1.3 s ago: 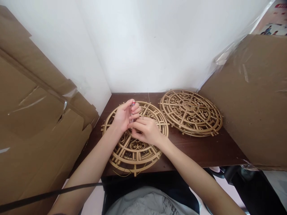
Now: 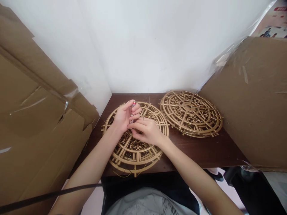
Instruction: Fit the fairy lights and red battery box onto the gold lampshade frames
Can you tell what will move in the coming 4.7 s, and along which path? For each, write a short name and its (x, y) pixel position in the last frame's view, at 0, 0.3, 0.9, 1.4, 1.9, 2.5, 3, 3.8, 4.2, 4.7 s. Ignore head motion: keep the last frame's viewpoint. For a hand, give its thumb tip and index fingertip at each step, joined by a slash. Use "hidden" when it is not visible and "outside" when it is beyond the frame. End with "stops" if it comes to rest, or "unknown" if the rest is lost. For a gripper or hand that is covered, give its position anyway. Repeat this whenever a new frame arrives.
right hand: (134, 128)/(129, 130) (135, 128)/(129, 130) (135, 128)/(131, 131) (135, 128)/(132, 132) (135, 128)/(131, 131) (136, 129)/(131, 132) (136, 128)/(133, 124) (138, 128)/(136, 127) (138, 128)/(135, 127) (137, 126)/(133, 124)

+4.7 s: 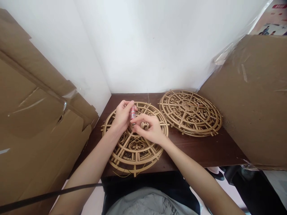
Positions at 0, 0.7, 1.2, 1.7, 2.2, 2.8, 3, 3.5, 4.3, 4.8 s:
red battery pack: (133, 114) (127, 113) (131, 118) (131, 127) (131, 121) stops
thin fairy light wire: (149, 102) (149, 102) (149, 102) (148, 110) (146, 107) (141, 112) (142, 112) (141, 111) (142, 106) (143, 108)
left hand: (135, 101)/(130, 106) (130, 97)/(127, 104) (139, 103)/(142, 107) (148, 115)/(151, 116) (141, 105)/(142, 108) (140, 105)/(140, 108) stops
right hand: (136, 126)/(132, 124) (145, 114)/(141, 112) (159, 104)/(159, 102) (167, 101)/(168, 98) (151, 110)/(146, 110) (145, 115)/(140, 115) (146, 114)/(141, 114) (144, 115)/(139, 114) (155, 101)/(149, 105) (155, 102)/(151, 106)

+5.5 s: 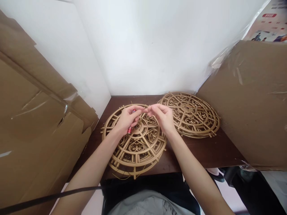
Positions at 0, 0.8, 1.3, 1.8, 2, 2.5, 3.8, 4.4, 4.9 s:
left hand: (143, 110)/(145, 110) (143, 110)/(140, 96) (148, 115)/(151, 111) (147, 114)/(149, 114) (147, 114)/(148, 115) (145, 112)/(146, 111) (145, 109)/(144, 109) stops
right hand: (152, 107)/(149, 110) (151, 108)/(151, 106) (155, 105)/(156, 101) (154, 106)/(164, 93) (150, 109)/(150, 103) (149, 109)/(148, 108) (146, 114)/(143, 113) (145, 112)/(143, 112) (147, 111)/(145, 112)

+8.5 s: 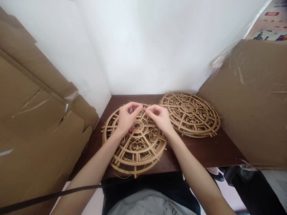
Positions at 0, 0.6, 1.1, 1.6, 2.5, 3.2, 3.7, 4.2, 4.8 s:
left hand: (142, 107)/(142, 108) (144, 108)/(143, 109) (145, 110)/(144, 106) (146, 110)/(143, 104) (147, 111)/(145, 107) stops

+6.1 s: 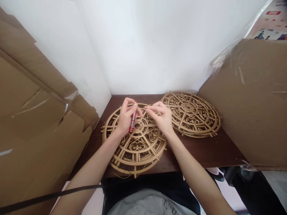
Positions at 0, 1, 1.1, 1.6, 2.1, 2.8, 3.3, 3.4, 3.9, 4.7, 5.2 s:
red battery pack: (133, 119) (129, 118) (129, 118) (128, 117) (128, 116) (127, 116) (128, 116) (128, 116) (129, 118) (133, 117) (134, 117)
thin fairy light wire: (142, 107) (133, 123) (133, 123) (132, 123) (131, 124) (131, 123) (131, 123) (131, 123) (132, 124) (134, 123) (135, 123)
left hand: (139, 104)/(136, 105) (133, 103)/(128, 105) (132, 103)/(128, 105) unknown
right hand: (148, 109)/(145, 107) (131, 129)/(131, 130) (131, 129)/(132, 131) (131, 129)/(133, 131) (131, 131)/(132, 131) (131, 128)/(131, 129) (131, 128)/(133, 129) (131, 127)/(134, 129) (133, 129)/(130, 126) (135, 130)/(130, 133) (135, 130)/(130, 133)

